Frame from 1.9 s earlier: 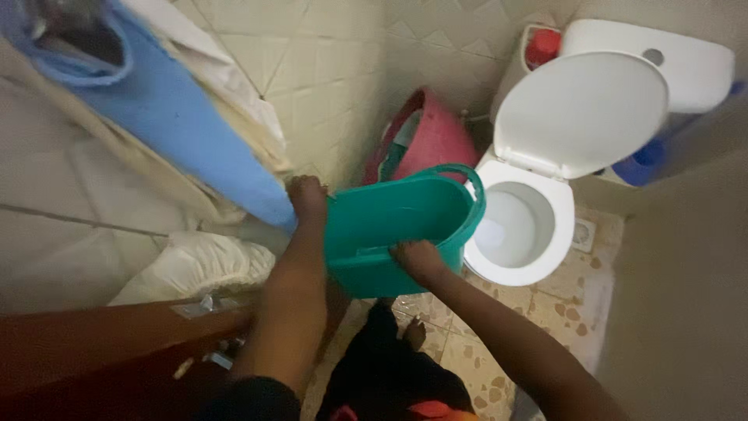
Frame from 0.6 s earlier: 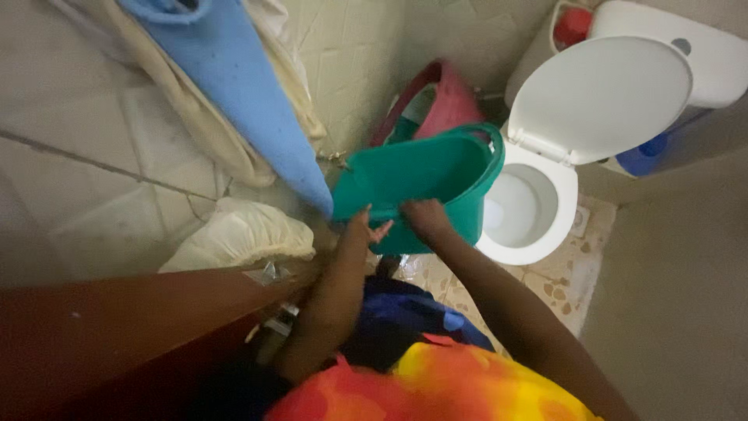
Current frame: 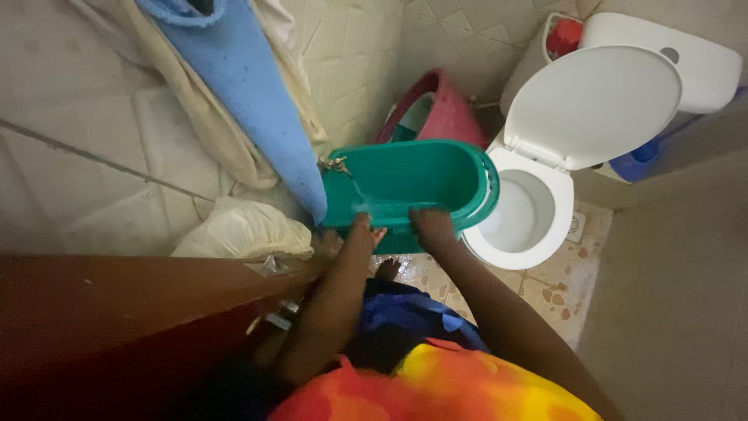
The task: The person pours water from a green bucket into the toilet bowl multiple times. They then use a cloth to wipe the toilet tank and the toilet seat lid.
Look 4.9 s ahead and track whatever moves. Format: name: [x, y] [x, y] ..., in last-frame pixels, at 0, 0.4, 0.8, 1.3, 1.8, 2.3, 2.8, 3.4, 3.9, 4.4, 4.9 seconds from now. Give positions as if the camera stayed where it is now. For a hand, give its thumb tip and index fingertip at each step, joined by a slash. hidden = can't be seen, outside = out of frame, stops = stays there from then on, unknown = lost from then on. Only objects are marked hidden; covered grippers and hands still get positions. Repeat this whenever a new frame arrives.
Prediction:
green plastic bucket: [407, 193] [405, 199] [400, 204] [403, 209] [401, 206] [408, 204] [423, 202] [425, 199] [441, 198] [515, 254] [582, 290]
brass water tap: [334, 165] [334, 165] [334, 165] [334, 165] [334, 165] [334, 165] [334, 165] [336, 173] [335, 170] [355, 158] [393, 137]
left hand: [364, 210]/[370, 217] [364, 208]/[368, 213] [361, 211]/[364, 216] [362, 215]/[366, 221] [361, 215]/[365, 221] [362, 215]/[365, 221] [357, 165]/[360, 169] [341, 162]/[334, 164] [348, 164]/[346, 165] [367, 150]/[361, 146] [488, 227]/[490, 217]
right hand: [417, 226]/[415, 217] [423, 231]/[421, 224] [427, 238]/[426, 234] [431, 242]/[431, 241] [431, 243]/[428, 238] [432, 239]/[430, 235] [436, 241]/[433, 239] [434, 236]/[433, 233] [452, 233]/[449, 228] [515, 298]/[514, 291] [595, 310]/[594, 307]

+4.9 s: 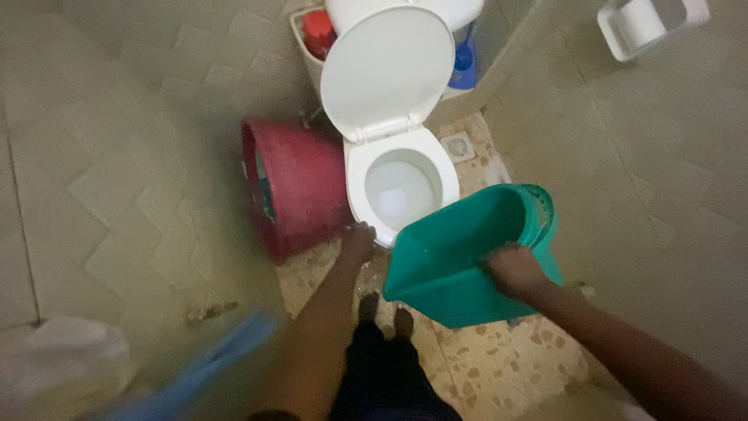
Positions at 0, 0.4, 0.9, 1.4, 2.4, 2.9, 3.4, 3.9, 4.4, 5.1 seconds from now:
green plastic bucket: [470, 257] [438, 196] [506, 205] [542, 321] [472, 125] [528, 253] [472, 125] [448, 169] [414, 201] [365, 211]
white toilet lid: [388, 74] [388, 74] [388, 74] [419, 128] [360, 118] [377, 170] stops
left hand: [373, 247]/[369, 236] [354, 191]/[349, 186] [351, 94]/[316, 61] [389, 138]/[389, 108] [373, 125]/[373, 123] [376, 210]/[375, 210] [375, 213]/[377, 209] [345, 196]/[345, 197] [340, 212]/[342, 216] [276, 220]/[281, 224]
right hand: [490, 267]/[488, 264] [462, 182]/[461, 173] [535, 260]/[529, 252] [567, 344]/[565, 350] [519, 143]/[503, 132] [564, 248]/[557, 244] [514, 103]/[499, 91] [493, 188]/[489, 184] [432, 166]/[425, 149] [394, 202]/[379, 186]

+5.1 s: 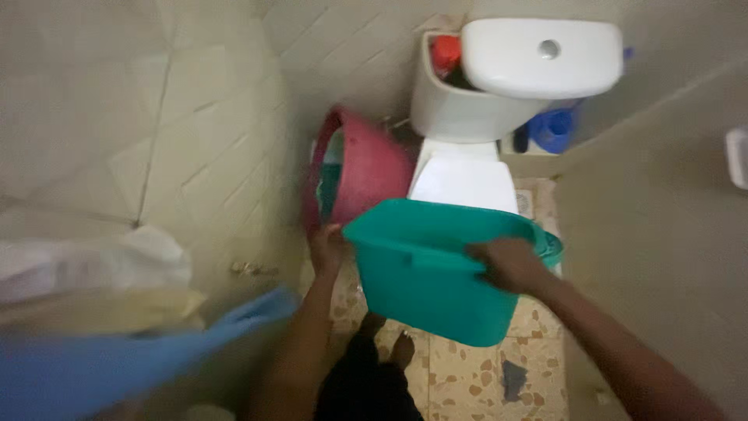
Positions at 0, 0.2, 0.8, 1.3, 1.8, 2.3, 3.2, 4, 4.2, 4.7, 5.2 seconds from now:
green plastic bucket: [444, 267] [409, 285] [337, 264] [339, 271] [346, 281] [349, 283] [361, 268] [356, 269] [354, 269] [355, 272] [359, 264]
brass water tap: [251, 270] [251, 270] [251, 275] [255, 275] [258, 279] [265, 280] stops
left hand: [340, 228]/[343, 233] [302, 240]/[299, 241] [248, 264]/[243, 271] [268, 268]/[266, 268] [269, 272]/[268, 285] [266, 274]/[261, 281] [349, 318]/[336, 312] [347, 315]/[337, 314] [345, 312]/[336, 312] [339, 306]/[334, 309] [337, 305]/[334, 308]
right hand: [480, 272]/[469, 248] [442, 304]/[428, 298] [371, 303]/[359, 299] [373, 307]/[358, 304] [369, 313]/[359, 310] [376, 313]/[362, 309] [387, 305]/[378, 303] [389, 300]/[382, 300] [392, 299]/[383, 299] [391, 299]/[382, 298] [391, 298]/[357, 279]

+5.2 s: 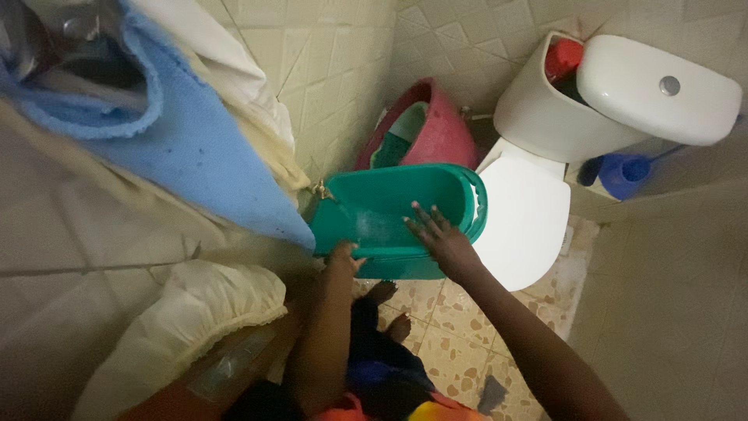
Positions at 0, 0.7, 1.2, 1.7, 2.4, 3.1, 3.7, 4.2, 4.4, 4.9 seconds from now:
green plastic bucket: [397, 220] [393, 222] [395, 230] [425, 224] [419, 228] [480, 280] [530, 406] [509, 397] [520, 404] [489, 366]
brass water tap: [321, 191] [321, 191] [321, 191] [327, 191] [320, 191] [334, 180] [335, 173] stops
left hand: [365, 248]/[359, 250] [359, 243]/[356, 247] [363, 245]/[358, 249] [345, 194]/[341, 193] [335, 182]/[332, 183] [359, 196]/[356, 182] [462, 329]/[460, 331] [465, 379]/[470, 382] [478, 388]/[481, 389] [453, 371]/[453, 362]
right hand: [432, 249]/[410, 220] [433, 250]/[412, 222] [435, 258]/[432, 258] [436, 263]/[429, 261] [438, 271]/[428, 265] [479, 335]/[475, 327] outside [502, 389]/[494, 382] [476, 384]/[473, 386] [482, 360]/[477, 359]

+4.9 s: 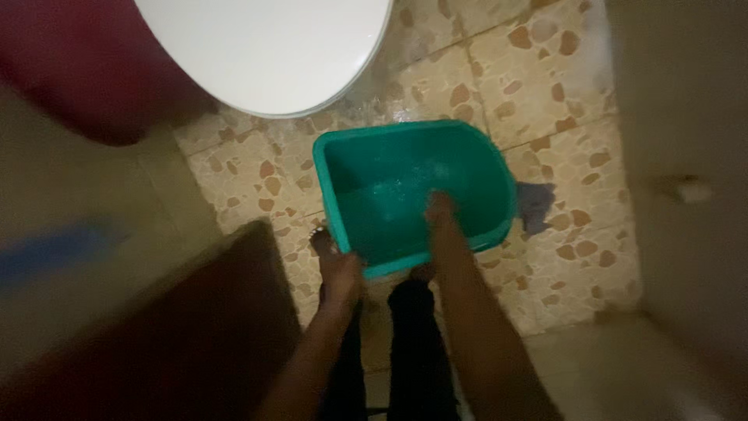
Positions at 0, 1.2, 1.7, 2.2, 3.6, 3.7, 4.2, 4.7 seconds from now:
green plastic bucket: [411, 196] [466, 198] [460, 127] [465, 167] [205, 226] [206, 224] [134, 181] [105, 151]
white toilet lid: [267, 41] [267, 41] [267, 41] [267, 41] outside outside outside hidden
left hand: [353, 256]/[347, 243] [380, 252]/[386, 243] [407, 182]/[407, 177] [381, 241]/[389, 239] [151, 315]/[152, 303] [146, 310]/[146, 299] [76, 279]/[73, 268] [59, 245]/[63, 243]
right hand: [429, 179]/[431, 178] [485, 154]/[491, 158] [463, 32]/[453, 32] [476, 109]/[460, 106] [343, 30]/[362, 34] [346, 39]/[362, 45] outside unknown

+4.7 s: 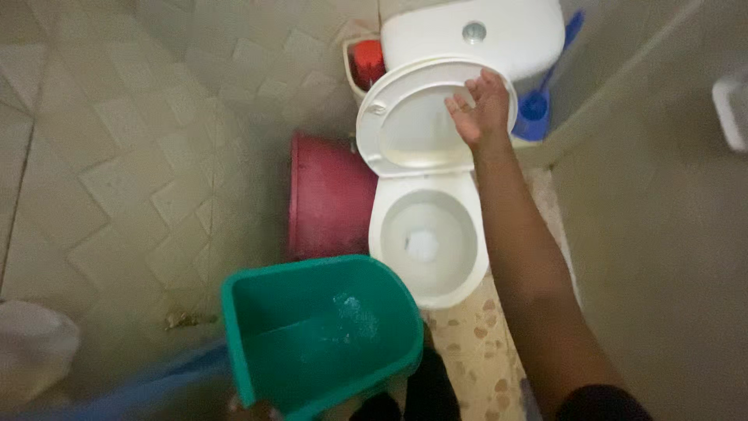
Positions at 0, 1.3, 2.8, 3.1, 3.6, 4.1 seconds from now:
green plastic bucket: [321, 333] [328, 334] [372, 276] [387, 298] [384, 303] [356, 324]
white toilet seat ring: [436, 122] [428, 189] [437, 235] stops
left hand: [271, 391]/[264, 388] [312, 389]/[306, 386] [363, 342]/[357, 343] [368, 355]/[367, 351] [370, 361]/[367, 361] [336, 388]/[331, 389]
right hand: [485, 77]/[477, 81] [452, 208]/[453, 193] [398, 254]/[394, 260] [402, 258]/[399, 262] [414, 267]/[409, 276] [397, 237]/[396, 245]

